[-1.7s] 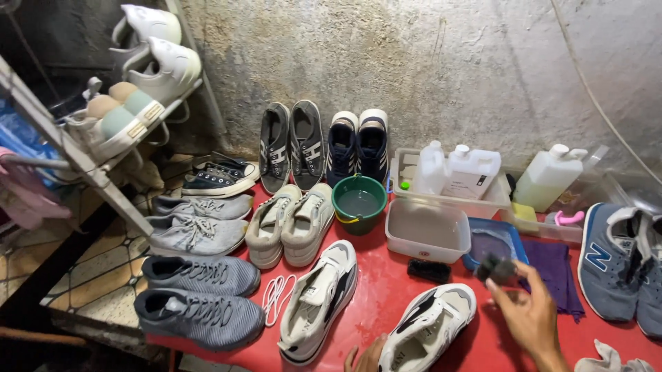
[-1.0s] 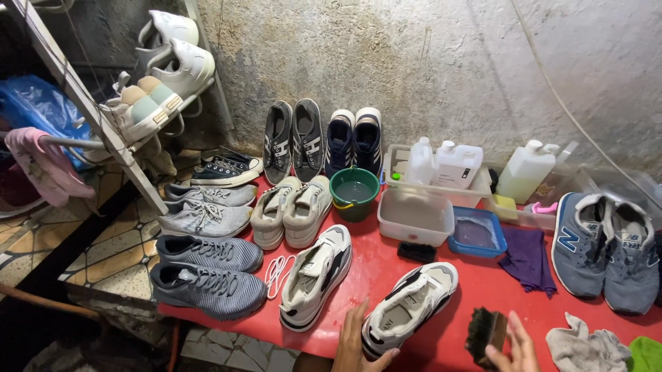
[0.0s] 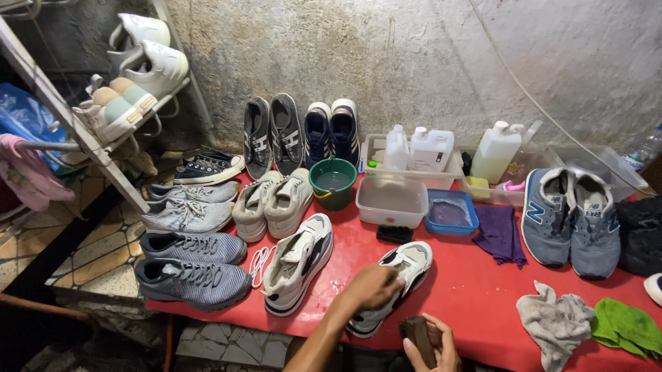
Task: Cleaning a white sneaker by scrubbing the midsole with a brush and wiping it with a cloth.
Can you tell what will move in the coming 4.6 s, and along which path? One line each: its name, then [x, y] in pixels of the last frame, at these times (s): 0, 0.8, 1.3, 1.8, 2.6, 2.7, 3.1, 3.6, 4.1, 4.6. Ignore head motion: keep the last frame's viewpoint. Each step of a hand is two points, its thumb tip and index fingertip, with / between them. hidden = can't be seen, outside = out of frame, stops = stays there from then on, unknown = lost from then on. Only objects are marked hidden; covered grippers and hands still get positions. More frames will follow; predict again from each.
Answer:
wooden scrub brush: [417, 339] [399, 313] [387, 321] [386, 333] [397, 315] [399, 308] [385, 319] [389, 315] [386, 319] [381, 335]
right hand: [405, 341]/[425, 317] [386, 322]/[404, 291] [379, 329]/[379, 308] [376, 337]/[379, 317] [394, 311]/[395, 296] [397, 305]/[399, 291] [391, 317]/[389, 305] [394, 310]/[388, 302] [388, 312]/[383, 303] [386, 324]/[382, 316]

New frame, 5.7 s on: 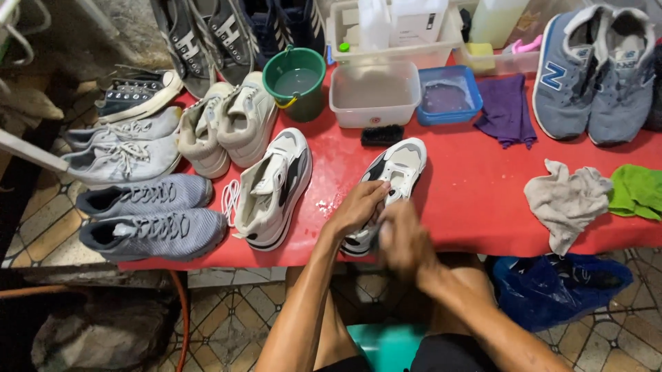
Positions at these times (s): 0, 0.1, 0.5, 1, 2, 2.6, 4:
wooden scrub brush: [385, 234] [393, 224] [378, 259] [423, 237] [388, 232] [400, 220] [404, 209]
right hand: [390, 225]/[387, 216] [401, 208]/[397, 204] [375, 247]/[372, 240] [437, 236]/[448, 217] [373, 256]/[377, 231] [379, 229]/[389, 215] [385, 225]/[392, 200]

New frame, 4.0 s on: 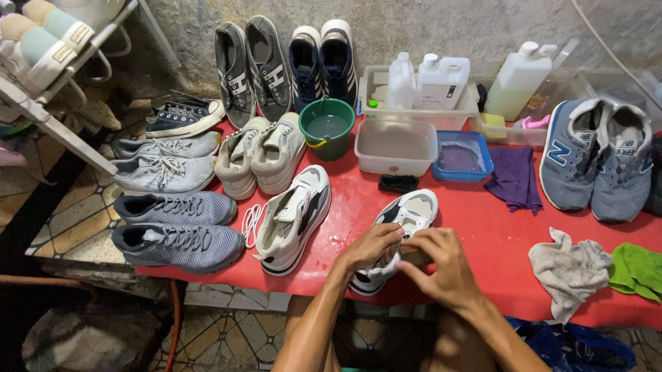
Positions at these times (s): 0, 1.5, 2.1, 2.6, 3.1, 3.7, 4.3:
wooden scrub brush: [415, 254] [412, 264] [409, 268] [406, 266] [409, 263] [398, 277] [411, 261]
right hand: [396, 267]/[404, 244] [393, 278]/[398, 256] [387, 285]/[394, 266] [385, 285]/[393, 265] [386, 280]/[396, 258] [381, 295]/[383, 273] [390, 276]/[396, 255]

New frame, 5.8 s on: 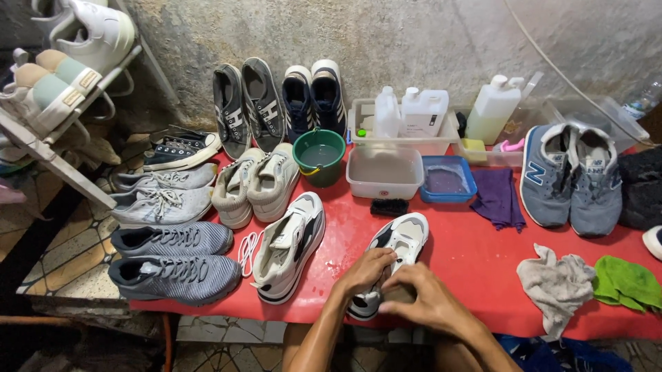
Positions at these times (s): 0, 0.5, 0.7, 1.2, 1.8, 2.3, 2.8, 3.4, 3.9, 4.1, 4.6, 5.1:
wooden scrub brush: [397, 293] [397, 296] [398, 292] [395, 298] [406, 280] [422, 265] [394, 299] [405, 287] [404, 294] [392, 311] [401, 313] [405, 286]
right hand: [381, 310]/[384, 291] [380, 312]/[381, 292] [380, 306]/[386, 287] [377, 312]/[380, 296] [388, 287]/[396, 272] [402, 273]/[412, 258] [380, 315]/[379, 295] [386, 299]/[390, 279] [386, 305]/[390, 288] [378, 327]/[379, 304] [385, 327]/[386, 312] [388, 298]/[391, 280]

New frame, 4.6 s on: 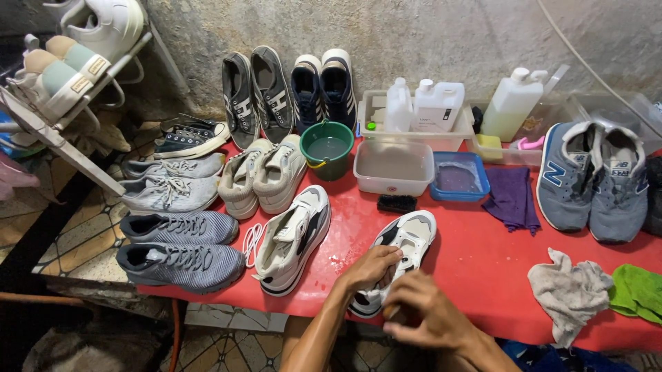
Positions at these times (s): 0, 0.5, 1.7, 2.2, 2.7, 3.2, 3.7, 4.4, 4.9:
wooden scrub brush: [401, 313] [406, 286] [400, 282] [400, 281] [397, 275] [403, 277] [406, 281] [395, 300] [397, 297]
right hand: [385, 327]/[387, 311] [390, 297]/[393, 279] [387, 297]/[390, 278] [393, 294]/[392, 275] [389, 287]/[390, 264] [394, 287]/[395, 269] [392, 293]/[396, 276] [383, 316]/[382, 294] [383, 311]/[384, 293]

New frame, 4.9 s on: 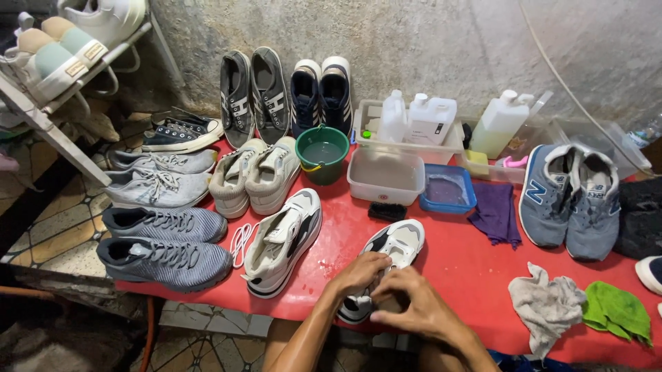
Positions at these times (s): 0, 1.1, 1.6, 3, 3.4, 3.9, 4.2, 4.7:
wooden scrub brush: [388, 303] [388, 306] [382, 318] [461, 284] stops
green cloth: [617, 312] [617, 312] [617, 312] [613, 295] [410, 276] [387, 291] [391, 274] [397, 271]
right hand: [372, 318]/[373, 299] [371, 321]/[372, 299] [363, 333]/[366, 308] [610, 304]/[629, 301] [413, 284]/[417, 274] [382, 308]/[382, 285] [392, 284]/[392, 265] [396, 274]/[397, 262]

